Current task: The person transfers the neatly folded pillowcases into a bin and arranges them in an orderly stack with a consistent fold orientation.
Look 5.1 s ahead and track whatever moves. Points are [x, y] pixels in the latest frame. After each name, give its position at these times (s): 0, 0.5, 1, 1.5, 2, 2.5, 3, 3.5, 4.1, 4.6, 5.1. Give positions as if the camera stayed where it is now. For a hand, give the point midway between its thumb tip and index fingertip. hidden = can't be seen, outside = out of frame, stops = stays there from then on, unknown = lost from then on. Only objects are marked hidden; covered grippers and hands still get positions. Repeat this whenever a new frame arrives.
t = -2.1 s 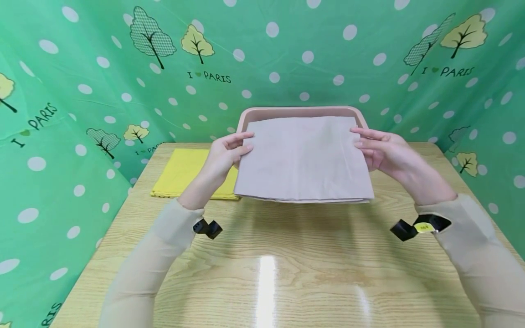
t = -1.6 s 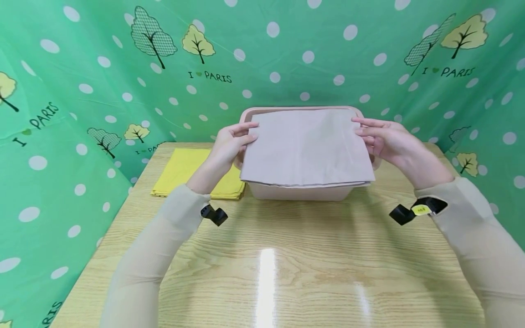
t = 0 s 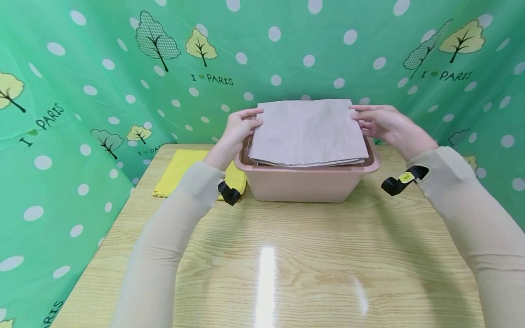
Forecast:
folded light gray pillowcase: [307, 132] [306, 135] [306, 137] [300, 151] stops
left hand: [260, 114] [260, 117] [262, 119] [258, 121] [246, 128] [238, 137] [227, 151] [212, 161] [200, 170] [190, 175] [179, 177]
right hand: [348, 109] [347, 112] [347, 116] [348, 115] [333, 131] [320, 145] [307, 161] [288, 181] [264, 195] [252, 201] [246, 202]

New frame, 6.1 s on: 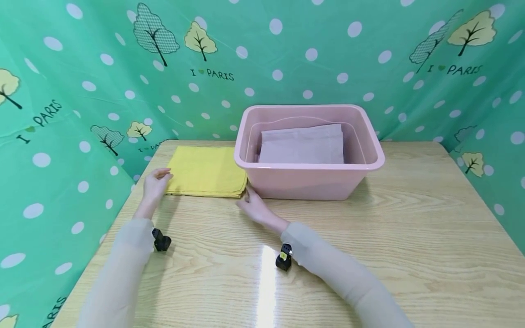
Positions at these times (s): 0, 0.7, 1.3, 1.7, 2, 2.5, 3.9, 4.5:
folded yellow pillowcase: [204, 170] [204, 170] [204, 170] [203, 173] [202, 177] [200, 184] [187, 185] [178, 183]
left hand: [164, 171] [162, 173] [161, 178] [157, 182] [157, 187] [162, 191] [141, 181] [125, 182]
right hand: [237, 191] [233, 184] [233, 180] [232, 182] [230, 187] [229, 189] [220, 185] [214, 182]

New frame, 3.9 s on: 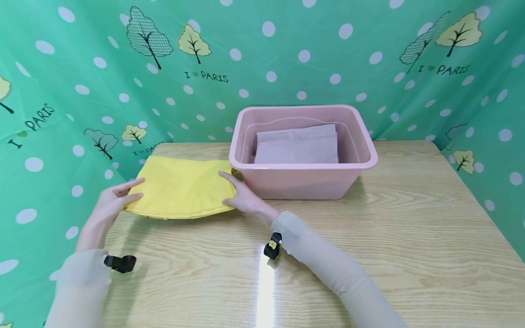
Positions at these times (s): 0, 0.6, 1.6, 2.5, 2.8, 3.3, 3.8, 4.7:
folded yellow pillowcase: [183, 187] [173, 185] [158, 175] [197, 160] [214, 154] [240, 145] [263, 138] hidden
left hand: [137, 184] [120, 185] [92, 181] [130, 162] [149, 154] [178, 142] [204, 132] unknown
right hand: [216, 187] [209, 183] [204, 174] [241, 160] [258, 155] [284, 146] [307, 138] unknown

